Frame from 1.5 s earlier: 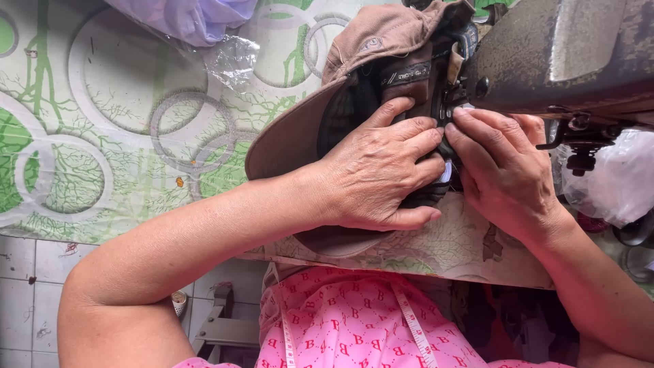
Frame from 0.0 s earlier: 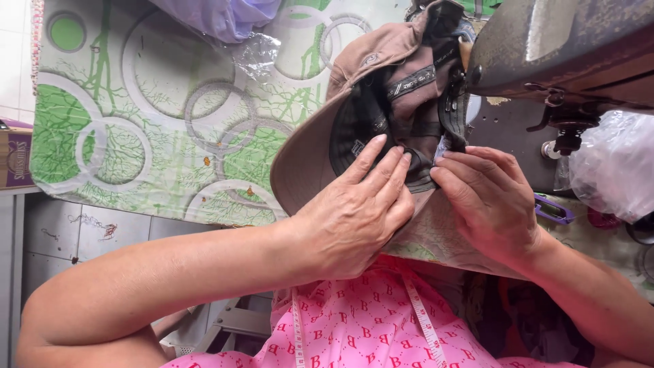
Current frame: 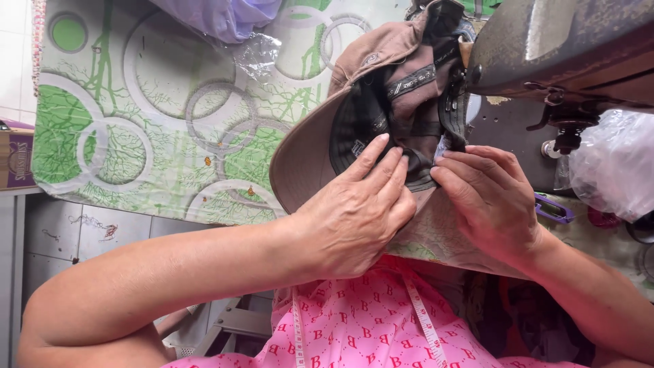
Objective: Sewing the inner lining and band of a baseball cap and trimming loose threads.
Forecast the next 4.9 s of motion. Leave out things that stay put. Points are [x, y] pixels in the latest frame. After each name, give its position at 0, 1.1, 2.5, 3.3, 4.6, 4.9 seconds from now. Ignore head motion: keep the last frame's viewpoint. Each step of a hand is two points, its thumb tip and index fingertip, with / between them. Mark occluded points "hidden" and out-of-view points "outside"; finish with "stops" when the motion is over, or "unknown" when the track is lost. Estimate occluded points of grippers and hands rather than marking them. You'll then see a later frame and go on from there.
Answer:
brown baseball cap: [378, 128] [392, 166] [389, 187] [389, 186] [384, 175] [380, 171]
left hand: [388, 231]/[404, 190] [397, 19]/[398, 16] [417, 180]/[425, 139] [412, 180]/[403, 186] [395, 176]/[404, 177] [396, 171]/[409, 174]
right hand: [455, 178]/[435, 173] [434, 209]/[432, 200] [433, 230]/[422, 197] [440, 223]/[431, 209] [479, 161]/[462, 152] [506, 156]/[468, 156]

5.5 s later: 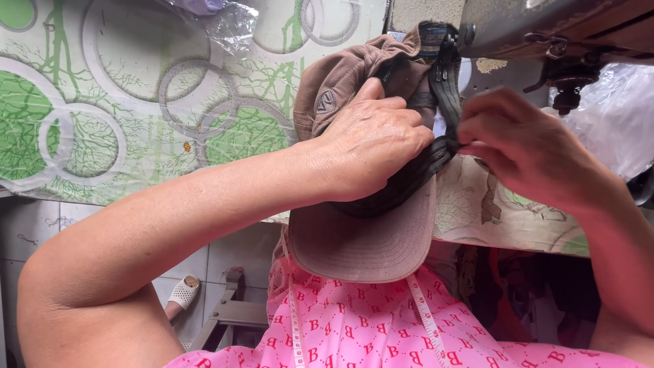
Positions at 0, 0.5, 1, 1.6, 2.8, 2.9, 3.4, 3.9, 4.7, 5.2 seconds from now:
brown baseball cap: [372, 151] [376, 154] [384, 163] [396, 170] stops
left hand: [387, 156]/[404, 154] [416, 173]/[402, 182] [412, 172]/[397, 179] [424, 139]/[406, 152] [415, 179]/[427, 172] [418, 179]/[411, 179] [412, 195]/[408, 186] [414, 211]/[408, 188] [416, 207]/[412, 183] [416, 205]/[414, 180]
right hand: [464, 150]/[461, 140] [475, 138]/[470, 133] [440, 221]/[429, 203] [448, 229]/[436, 214] [448, 236]/[435, 215] [448, 237]/[434, 216] [456, 234]/[437, 222] [446, 106]/[441, 89] [442, 111]/[438, 91] [446, 112]/[441, 89]

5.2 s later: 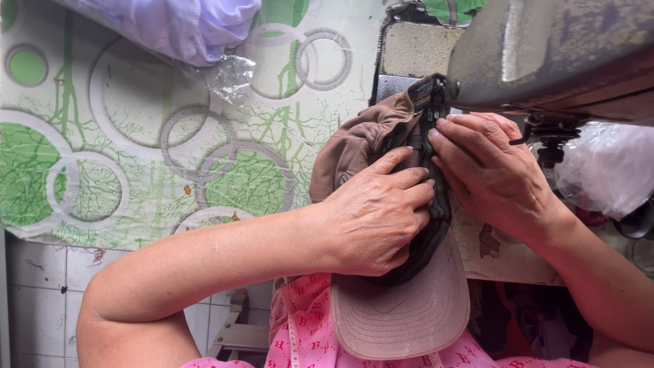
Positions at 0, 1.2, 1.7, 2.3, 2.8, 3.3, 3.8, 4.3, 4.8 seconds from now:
brown baseball cap: [390, 215] [393, 205] [391, 202] [392, 192] [391, 179] [391, 167] [388, 160] [397, 191] [397, 194]
left hand: [411, 247]/[409, 221] [407, 228]/[409, 211] [409, 226]/[411, 207] [410, 212]/[411, 195] [412, 203]/[412, 182] [409, 191]/[411, 172] [406, 172]/[405, 171] [415, 201]/[399, 212] [403, 197]/[412, 181]
right hand: [437, 155]/[431, 134] [445, 149]/[438, 134] [443, 156]/[435, 135] [442, 148]/[435, 133] [443, 150]/[436, 131] [444, 148]/[441, 128] [437, 240]/[426, 204] [465, 237]/[437, 225] [459, 241]/[442, 230]

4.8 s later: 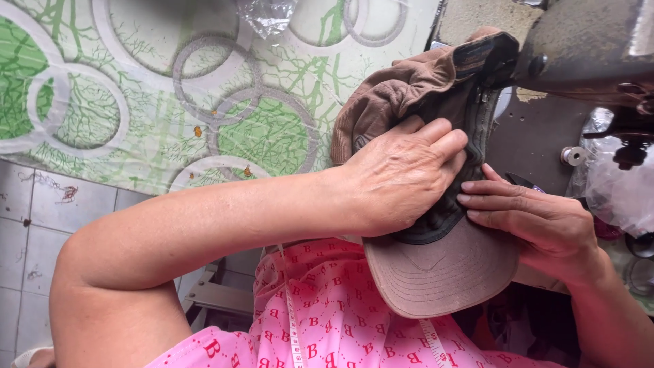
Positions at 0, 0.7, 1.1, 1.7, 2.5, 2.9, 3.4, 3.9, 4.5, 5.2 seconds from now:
brown baseball cap: [427, 174] [426, 175] [428, 174] [428, 173] [426, 174] [429, 176] [429, 176] [430, 177] [428, 171] [431, 150]
left hand: [431, 178]/[445, 163] [432, 176]/[439, 170] [438, 178]/[443, 165] [440, 189]/[430, 185] [441, 175]/[454, 168] [439, 185]/[442, 177] [448, 186]/[461, 157] [449, 184]/[455, 163] [438, 181]/[456, 160] [441, 164]/[459, 144]
right hand: [489, 231]/[470, 219] [486, 226]/[471, 219] [488, 226]/[471, 219] [485, 154]/[486, 155] [486, 167]/[473, 159] [504, 131]/[499, 133] [471, 150]/[477, 128] [482, 152]/[480, 130] [484, 145]/[482, 123] [488, 132]/[484, 115]

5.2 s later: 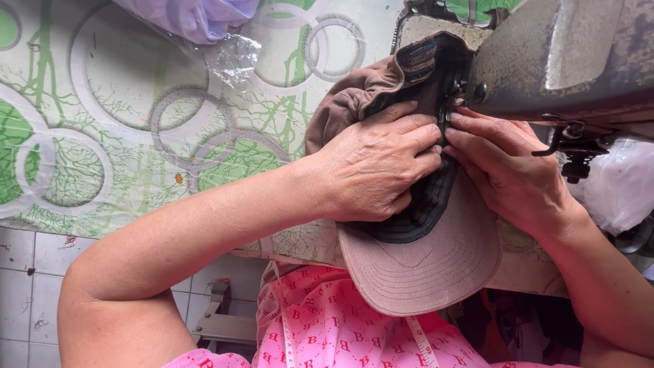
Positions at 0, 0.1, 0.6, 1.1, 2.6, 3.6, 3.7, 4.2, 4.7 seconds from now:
brown baseball cap: [403, 172] [402, 169] [403, 157] [403, 158] [404, 141] [405, 146] [405, 145] [403, 142] [409, 133]
left hand: [413, 185]/[427, 165] [412, 180]/[425, 161] [411, 173]/[420, 156] [412, 176]/[419, 153] [427, 136]/[407, 149] [418, 173]/[412, 165] [419, 172]/[411, 168] [423, 171]/[419, 159] [432, 164]/[423, 147]
right hand: [454, 150]/[448, 135] [453, 147]/[450, 132] [470, 172]/[451, 145] [477, 173]/[446, 158] [476, 151]/[449, 136] [471, 164]/[454, 130] [472, 166]/[452, 130] [461, 174]/[451, 134] [468, 166]/[461, 127]

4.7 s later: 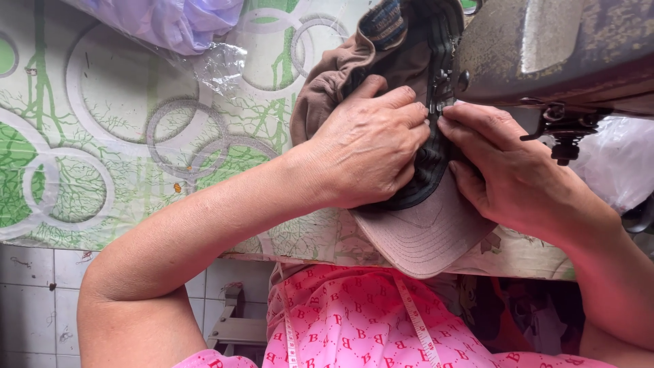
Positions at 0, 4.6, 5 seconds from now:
brown baseball cap: [393, 131] [262, 253] [222, 340]
left hand: [418, 160]/[409, 143] [235, 143]/[211, 112] [248, 274]/[238, 293]
right hand: [454, 159]/[443, 121] [608, 230]/[603, 214] [508, 196]/[501, 186]

